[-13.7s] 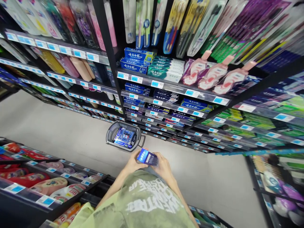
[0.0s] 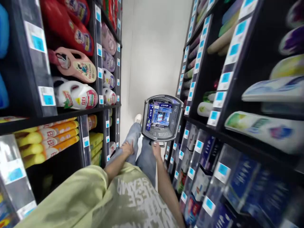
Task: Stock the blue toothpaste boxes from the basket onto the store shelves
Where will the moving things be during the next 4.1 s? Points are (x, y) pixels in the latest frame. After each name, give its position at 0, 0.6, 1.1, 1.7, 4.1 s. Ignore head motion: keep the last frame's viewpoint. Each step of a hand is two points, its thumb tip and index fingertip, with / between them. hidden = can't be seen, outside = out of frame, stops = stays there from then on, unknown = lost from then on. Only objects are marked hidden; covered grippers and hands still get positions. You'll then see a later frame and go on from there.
blue toothpaste box: (150, 118) (150, 118) (149, 114) (156, 124) (138, 131)
left hand: (138, 149)/(132, 142) (134, 146)/(133, 135) (135, 143)/(133, 133) (134, 142)/(133, 132) (142, 129)/(140, 128)
right hand: (152, 143)/(153, 141) (149, 131)/(152, 130) (150, 127)/(154, 124) (163, 127)/(166, 126) (153, 115)/(155, 118)

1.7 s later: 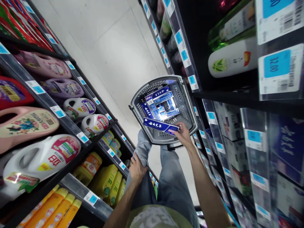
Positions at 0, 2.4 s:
blue toothpaste box: (161, 127) (146, 147)
left hand: (148, 167)/(140, 154) (147, 146)/(144, 144)
right hand: (171, 131)/(175, 125) (153, 115)/(158, 117)

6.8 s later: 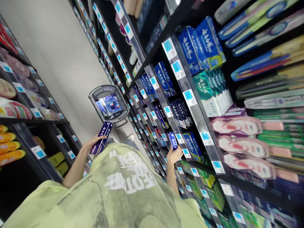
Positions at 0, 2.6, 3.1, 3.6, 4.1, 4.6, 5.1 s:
blue toothpaste box: (99, 138) (102, 142) (104, 141) (105, 139) (121, 121) (126, 131) (135, 145)
blue toothpaste box: (105, 137) (107, 142) (109, 141) (110, 139) (126, 118) (129, 126) (142, 156)
left hand: (107, 136)/(105, 136) (111, 139)/(108, 141) unknown

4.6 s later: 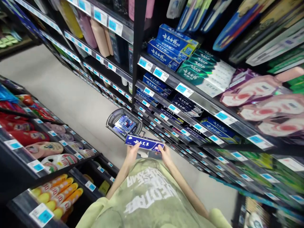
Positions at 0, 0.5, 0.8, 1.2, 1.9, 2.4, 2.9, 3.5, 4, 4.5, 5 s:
blue toothpaste box: (145, 144) (159, 154) (178, 171) (199, 194) (203, 133) hidden hidden hidden hidden (189, 123) (179, 148)
blue toothpaste box: (146, 139) (170, 161) (183, 172) (203, 190) hidden hidden hidden hidden hidden hidden (180, 153)
left hand: (140, 142)/(138, 135) (151, 158)/(150, 149) (175, 180)/(174, 168) (186, 189)/(196, 181) (194, 132)/(203, 131) (196, 127)/(198, 125) (195, 125)/(192, 122) (195, 124)/(188, 120) unknown
right hand: (158, 145)/(157, 145) (177, 151)/(173, 151) (197, 169)/(189, 169) (218, 206)/(211, 199) (204, 198)/(196, 193) (194, 181)/(189, 178) (191, 179)/(187, 176) (191, 180)/(187, 177) (191, 178)/(187, 175) (187, 178)/(181, 176) (194, 169)/(191, 165)

